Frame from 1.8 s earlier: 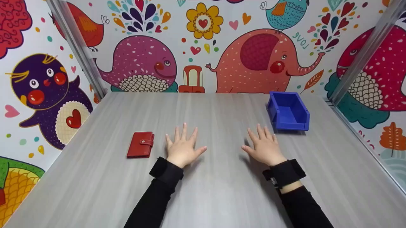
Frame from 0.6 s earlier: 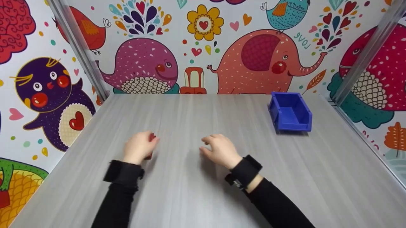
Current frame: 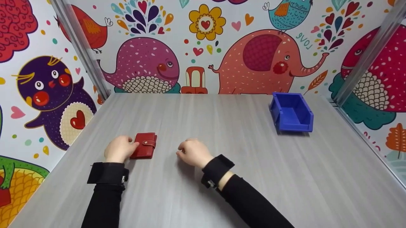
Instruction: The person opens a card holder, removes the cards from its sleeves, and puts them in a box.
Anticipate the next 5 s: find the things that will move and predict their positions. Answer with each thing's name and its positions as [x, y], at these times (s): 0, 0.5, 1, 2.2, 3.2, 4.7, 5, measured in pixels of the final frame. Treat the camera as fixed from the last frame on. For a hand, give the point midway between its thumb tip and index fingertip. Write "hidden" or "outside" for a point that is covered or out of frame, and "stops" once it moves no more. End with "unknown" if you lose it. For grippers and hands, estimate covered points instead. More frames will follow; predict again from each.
red card holder: [144, 145] [145, 145] [145, 145] [150, 142] [180, 132] [225, 138] [226, 141]
left hand: [134, 145] [136, 152] [136, 154] [139, 149] [168, 138] [217, 145] [218, 149]
right hand: [178, 154] [163, 156] [159, 161] [159, 161] [188, 146] [236, 148] [236, 150]

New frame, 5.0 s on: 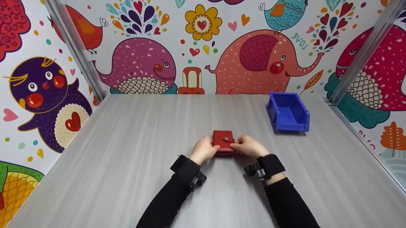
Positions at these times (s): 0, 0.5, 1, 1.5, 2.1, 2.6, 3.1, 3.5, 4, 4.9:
right hand: [233, 151] [233, 153] [232, 155] [232, 155] [232, 155] [233, 150] [227, 146] stops

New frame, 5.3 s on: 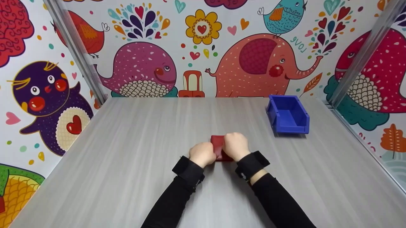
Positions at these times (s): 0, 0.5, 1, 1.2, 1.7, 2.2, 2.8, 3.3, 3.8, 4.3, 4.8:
right hand: [228, 146] [228, 148] [228, 147] [229, 148] [229, 147] [230, 147] [235, 144] [241, 145] [244, 147] [246, 150] [245, 151]

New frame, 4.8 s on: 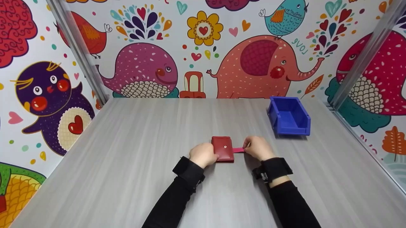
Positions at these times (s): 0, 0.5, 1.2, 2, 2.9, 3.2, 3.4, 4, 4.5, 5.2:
red card holder: [223, 149] [223, 149] [224, 149] [223, 140] [223, 138] [225, 138] [228, 145] [223, 149] [218, 150] [215, 150]
left hand: [215, 158] [214, 157] [223, 156] [231, 156] [229, 153] [227, 153] [226, 153] [214, 152] [201, 154] [193, 156]

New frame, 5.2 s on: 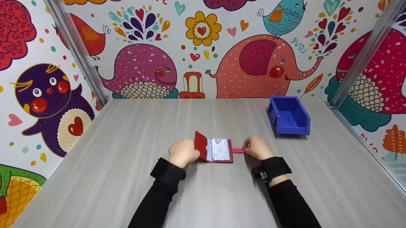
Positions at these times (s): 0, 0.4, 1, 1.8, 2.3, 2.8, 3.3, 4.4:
right hand: [246, 153] [246, 153] [246, 153] [245, 153] [243, 150] [235, 146] [229, 150] [228, 154]

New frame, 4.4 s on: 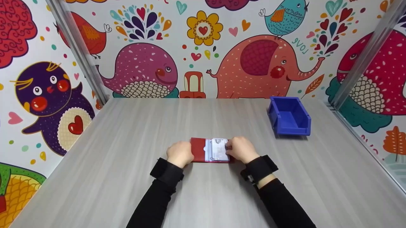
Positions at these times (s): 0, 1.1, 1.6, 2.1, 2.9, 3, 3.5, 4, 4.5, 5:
left hand: [189, 157] [202, 150] [207, 151] stops

